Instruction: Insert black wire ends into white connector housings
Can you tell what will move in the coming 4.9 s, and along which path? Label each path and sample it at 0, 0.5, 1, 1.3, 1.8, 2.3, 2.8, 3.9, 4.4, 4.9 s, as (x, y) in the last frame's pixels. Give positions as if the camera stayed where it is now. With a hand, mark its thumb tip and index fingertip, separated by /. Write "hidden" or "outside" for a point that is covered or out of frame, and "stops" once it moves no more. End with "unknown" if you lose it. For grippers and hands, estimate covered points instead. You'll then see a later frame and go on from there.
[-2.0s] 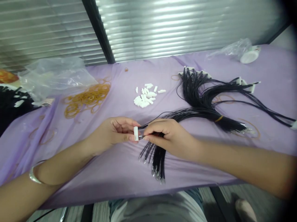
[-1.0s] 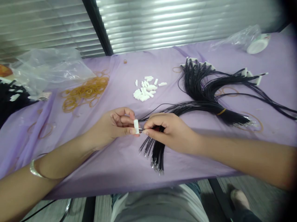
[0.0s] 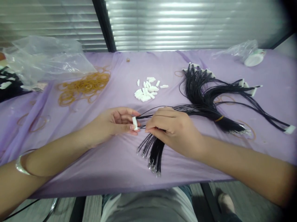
white connector with black wires attached: (135, 123) (136, 125) (136, 125) (136, 125) (136, 125) (131, 113) (137, 124) (132, 119) (136, 126) (137, 127)
left hand: (137, 127)/(139, 116) (138, 130)/(142, 119) (138, 129)/(142, 117) (139, 129)/(143, 119) (139, 128)/(143, 117) (134, 120)/(138, 106) (135, 132)/(146, 126) (134, 119)/(134, 125) (140, 127)/(139, 133) (139, 128)/(141, 134)
right hand: (147, 128)/(148, 131) (148, 127)/(150, 133) (147, 127)/(147, 133) (146, 127)/(144, 130) (144, 127)/(143, 128) (153, 144)/(153, 144) (149, 135)/(148, 135) (151, 125)/(152, 128) (152, 122)/(153, 125) (152, 125)/(152, 127)

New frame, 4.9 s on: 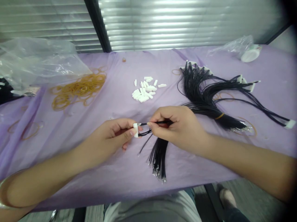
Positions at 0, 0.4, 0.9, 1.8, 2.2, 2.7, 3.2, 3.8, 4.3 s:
white connector with black wires attached: (136, 130) (136, 131) (136, 131) (135, 132) (136, 135) (138, 137) (141, 141) (138, 138) (139, 143)
left hand: (138, 131)/(140, 136) (139, 131)/(140, 136) (139, 131)/(142, 135) (140, 132)/(139, 139) (140, 133)/(138, 140) (139, 137)/(139, 145) (141, 140)/(136, 150) (140, 138)/(141, 143) unknown
right hand: (152, 127)/(152, 129) (151, 128)/(151, 130) (150, 129)/(151, 131) (148, 131)/(149, 134) (146, 132)/(148, 134) (145, 130)/(144, 133) (143, 134)/(144, 137) (146, 136)/(146, 138) (144, 136)/(144, 139)

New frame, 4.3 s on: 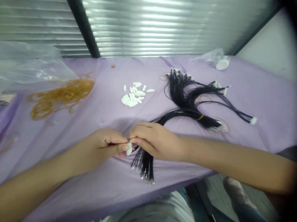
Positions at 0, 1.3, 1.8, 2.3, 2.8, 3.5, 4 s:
white connector with black wires attached: (129, 149) (133, 102) (229, 41) hidden hidden hidden hidden
small white connector housing: (150, 91) (150, 91) (150, 91) (151, 88) (134, 124) (133, 139) (128, 135)
right hand: (134, 141)/(135, 145) (143, 113)/(143, 117) (208, 64)/(216, 61) (152, 90)/(153, 86) (136, 122)/(132, 117) (131, 147)/(126, 136) (149, 152)/(149, 153)

